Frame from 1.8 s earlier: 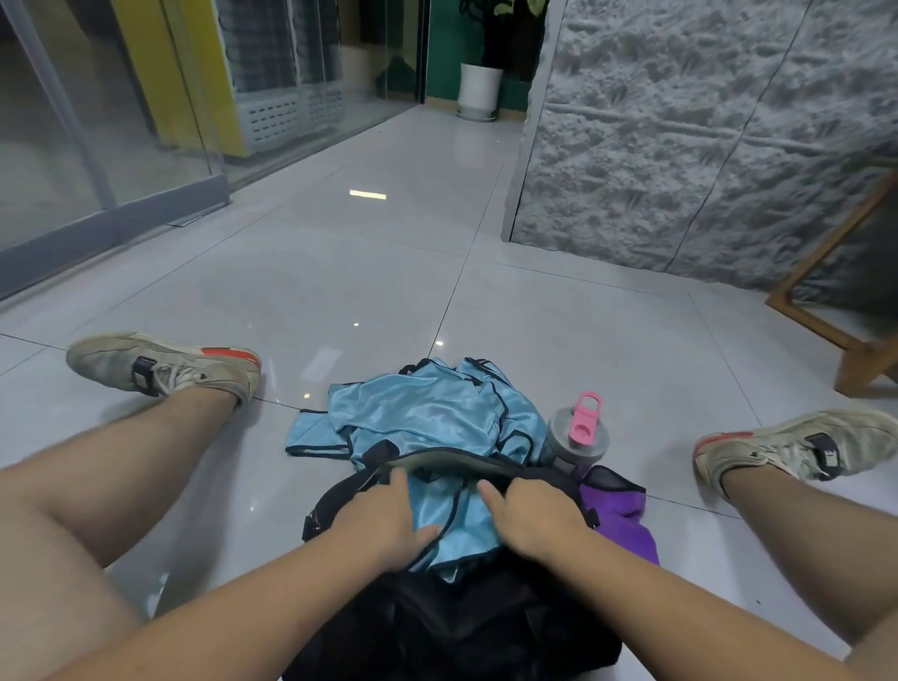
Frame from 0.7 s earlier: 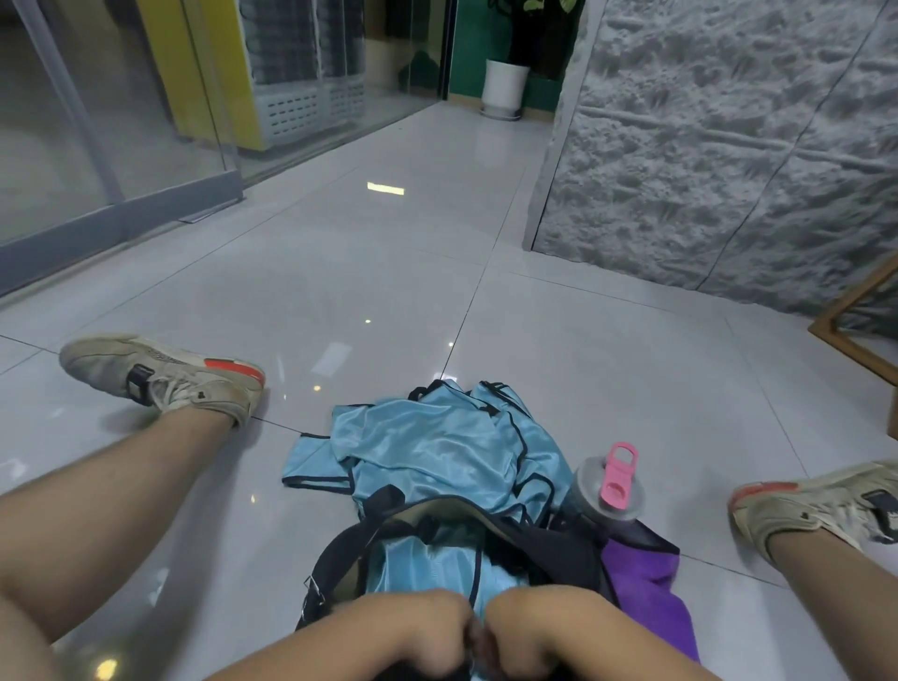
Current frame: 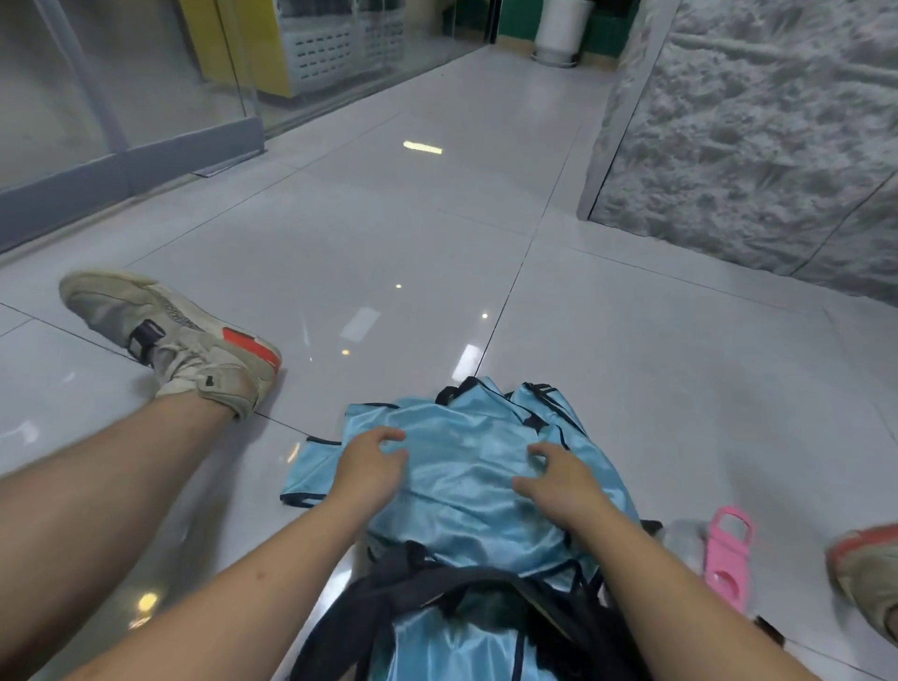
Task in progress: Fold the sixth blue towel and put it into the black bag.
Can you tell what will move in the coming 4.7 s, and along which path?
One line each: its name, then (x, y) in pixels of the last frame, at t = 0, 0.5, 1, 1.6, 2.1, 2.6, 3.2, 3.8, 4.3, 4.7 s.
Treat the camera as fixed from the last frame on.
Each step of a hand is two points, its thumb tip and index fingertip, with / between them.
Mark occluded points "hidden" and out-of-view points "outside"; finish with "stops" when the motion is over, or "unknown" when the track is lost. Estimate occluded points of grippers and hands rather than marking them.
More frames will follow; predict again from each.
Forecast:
light blue vest with black trim: (460, 477) (462, 477) (485, 493) (514, 477) (479, 466) (490, 445) (455, 454) (479, 444) (485, 443) (451, 453)
left hand: (403, 450)/(407, 434) (402, 422)/(396, 423) (513, 475)/(530, 430) (467, 534)/(456, 509) (407, 403)/(407, 428) (510, 550)/(497, 488) (439, 410)/(468, 416) (442, 424)/(423, 427) (456, 416)/(434, 413) (471, 395)/(494, 409)
right hand: (513, 478)/(527, 447) (532, 441)/(553, 455) (487, 435)/(490, 414) (597, 427)/(590, 412) (547, 381)/(576, 330) (531, 493)/(532, 498) (461, 486)/(481, 429) (560, 404)/(550, 416) (536, 391)/(521, 396) (473, 478)/(458, 467)

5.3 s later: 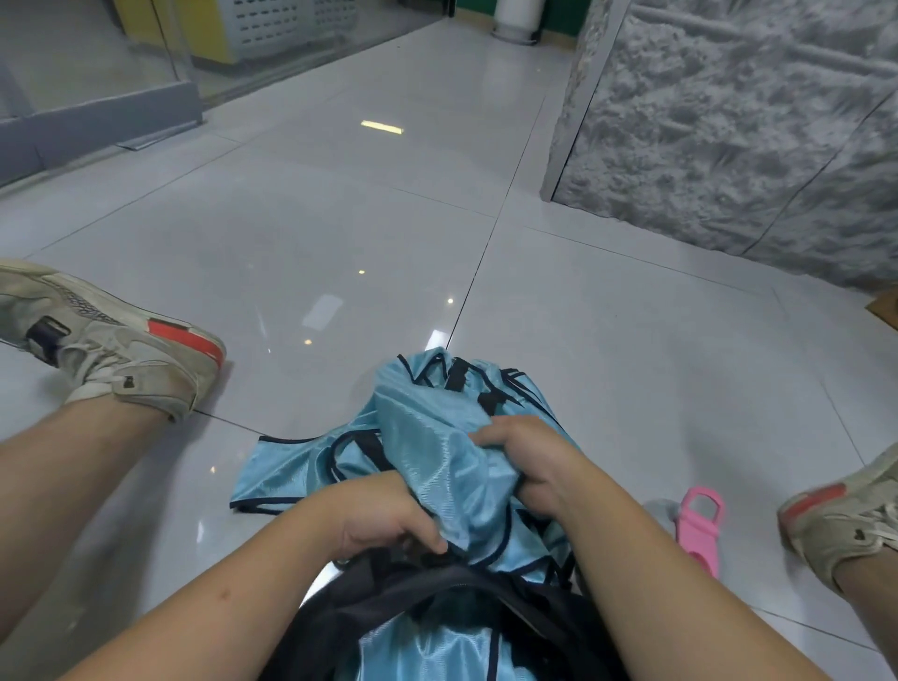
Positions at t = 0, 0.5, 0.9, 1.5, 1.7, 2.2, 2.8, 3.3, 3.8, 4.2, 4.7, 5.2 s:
light blue vest with black trim: (442, 463) (458, 501) (491, 500) (477, 501) (478, 496) (483, 494) (492, 458) (502, 470) (499, 463) (485, 446) (510, 397) (561, 367)
left hand: (438, 553)/(463, 523) (419, 409)/(387, 436) (471, 517)/(500, 507) (432, 446)/(415, 464) (442, 482)/(396, 495) (366, 456)/(369, 459) (365, 393)/(373, 397) (416, 452)/(403, 460) (400, 412)/(402, 414) (340, 336)/(379, 336) (420, 312)/(450, 245) (506, 304)/(498, 307)
right hand: (464, 452)/(458, 443) (549, 567)/(547, 548) (512, 412)/(498, 407) (495, 408)/(475, 405) (539, 386)/(535, 380) (544, 418)/(543, 412) (633, 301)/(588, 290) (624, 315)/(601, 309) (602, 295)/(573, 308) (621, 285)/(587, 290) (677, 127)/(591, 136) outside

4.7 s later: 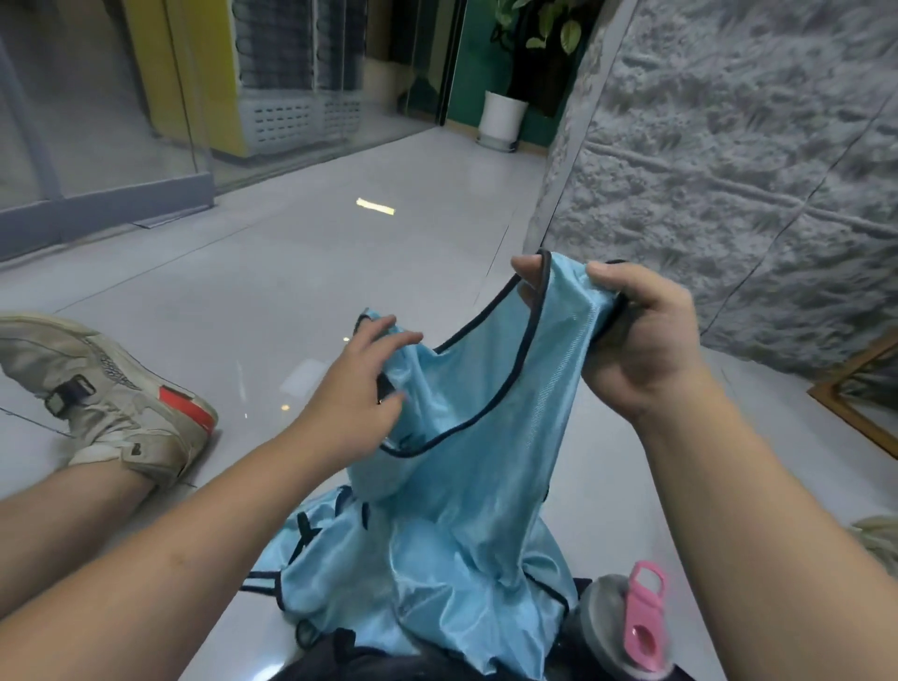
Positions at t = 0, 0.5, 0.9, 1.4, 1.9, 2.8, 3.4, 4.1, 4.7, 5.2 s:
light blue vest with black trim: (470, 470) (511, 445) (523, 445) (534, 423) (538, 392) (655, 336) (622, 358) (618, 339) (690, 314) (695, 321)
left hand: (398, 392)/(427, 337) (471, 389)/(466, 390) (430, 456)/(427, 464) (344, 335)/(359, 330) (395, 229)/(402, 282) outside outside outside outside/(760, 1) outside
right hand: (584, 275)/(530, 272) (625, 135)/(559, 143) (673, 101)/(599, 111) (753, 3)/(743, 16) outside/(692, 64) outside outside outside (812, 25)/outside (765, 48)/outside

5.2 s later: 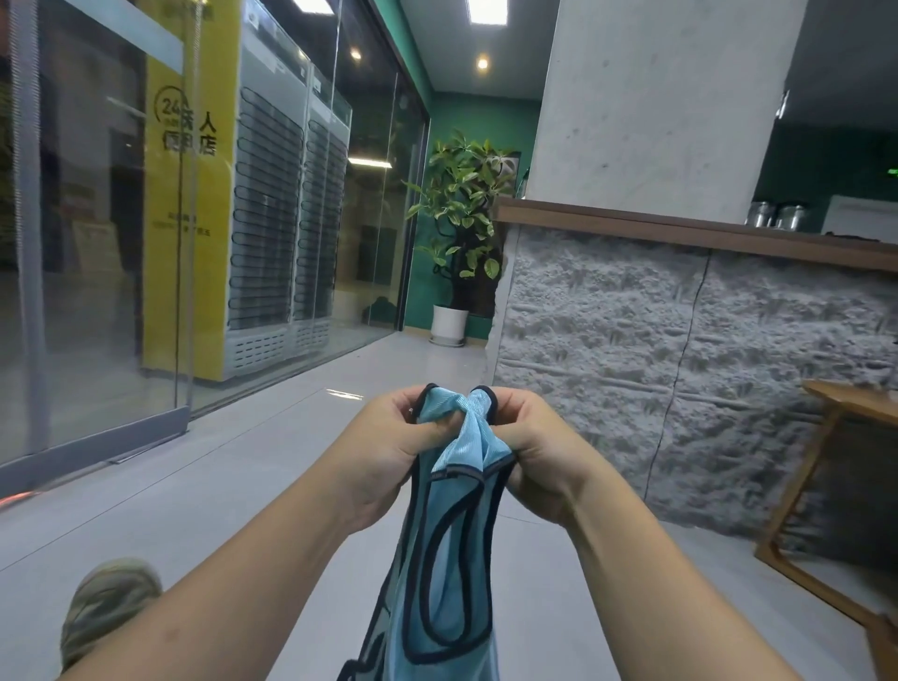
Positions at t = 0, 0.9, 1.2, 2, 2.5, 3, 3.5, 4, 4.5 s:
light blue vest with black trim: (442, 583) (405, 575) (404, 561) (384, 578) (436, 576) (450, 611) (449, 596) (440, 619) (452, 586)
left hand: (467, 416)/(466, 415) (448, 377)/(445, 389) (441, 365)/(440, 371) (388, 352)/(391, 359) (358, 338)/(384, 370) (351, 442)/(439, 498) (413, 482)/(424, 493) (392, 496)/(388, 516) (407, 506)/(417, 425)
right hand: (454, 452)/(458, 432) (465, 466)/(464, 503) (449, 592)/(426, 563) (453, 573)/(475, 582) (470, 501)/(460, 456) (476, 478)/(479, 466) (514, 443)/(505, 457) (479, 519)/(465, 481) (490, 481)/(481, 455)

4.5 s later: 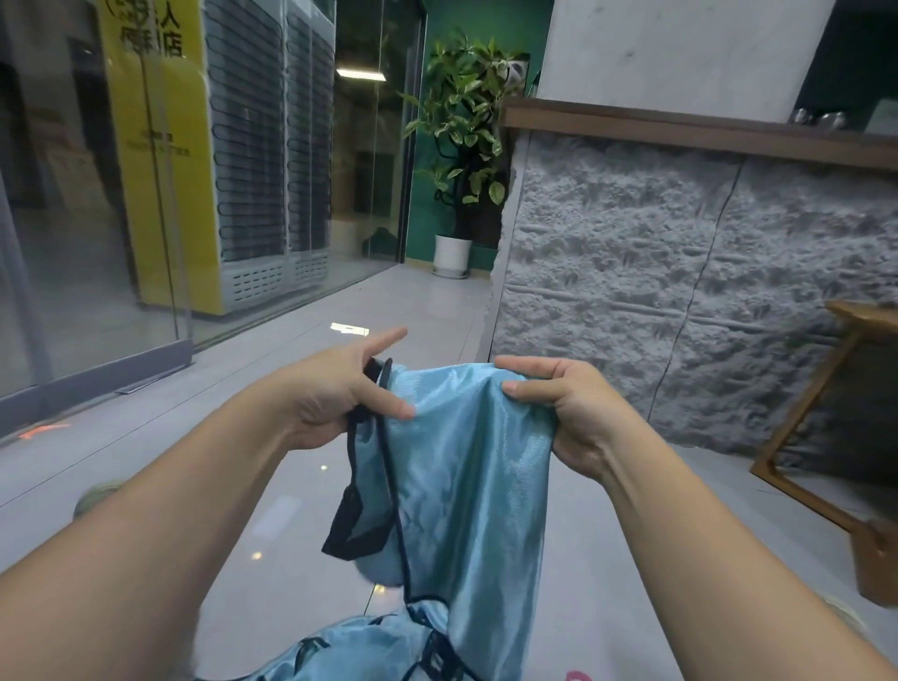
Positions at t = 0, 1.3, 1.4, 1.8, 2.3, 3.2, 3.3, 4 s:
light blue vest with black trim: (460, 498) (423, 515) (424, 534) (420, 496) (444, 468) (425, 492) (419, 484) (411, 534)
left hand: (412, 421)/(420, 340) (320, 395)/(340, 422) (303, 413)/(345, 456) (394, 438)/(410, 443) (393, 424)/(370, 420) (372, 409)/(375, 415) (381, 431)/(384, 420) (368, 503)/(359, 481)
right hand: (500, 396)/(490, 370) (504, 380)/(485, 386) (509, 395)/(495, 401) (501, 405)/(515, 406) (502, 428)/(481, 416) (491, 433)/(481, 441) (491, 430)/(477, 434) (467, 499)/(460, 504)

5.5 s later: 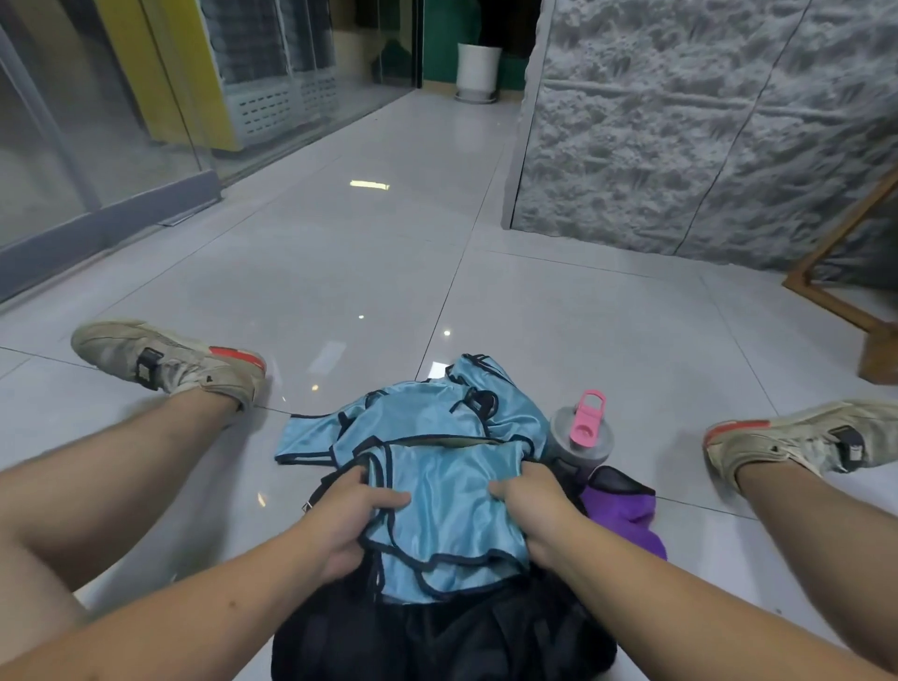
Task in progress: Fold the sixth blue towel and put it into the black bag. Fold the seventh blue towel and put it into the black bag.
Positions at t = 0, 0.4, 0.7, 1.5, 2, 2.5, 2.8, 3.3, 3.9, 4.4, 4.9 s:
light blue vest with black trim: (446, 517) (448, 540) (449, 548) (446, 538) (452, 546) (451, 554) stops
light blue vest with black trim: (421, 414) (421, 414) (421, 414) (421, 414) (421, 414) (421, 414) (421, 414) (412, 427) (411, 431) (412, 428) (422, 440)
left hand: (406, 511)/(402, 485) (415, 522)/(379, 477) (411, 526)/(376, 479) (416, 509)/(383, 533) (429, 563)/(431, 516) (421, 530)/(423, 525) (397, 389)/(402, 395) (395, 414)/(383, 406) (386, 437)/(393, 428) (372, 412)/(393, 388) (373, 448)/(378, 444)
right hand: (486, 495)/(484, 481) (502, 546)/(505, 534) (494, 573)/(526, 560) (468, 568)/(501, 577) (466, 592)/(451, 536) (456, 499)/(454, 509) (452, 391)/(442, 390) (436, 436)/(443, 418) (419, 457)/(409, 451) (441, 422)/(454, 424) (467, 418)/(471, 415)

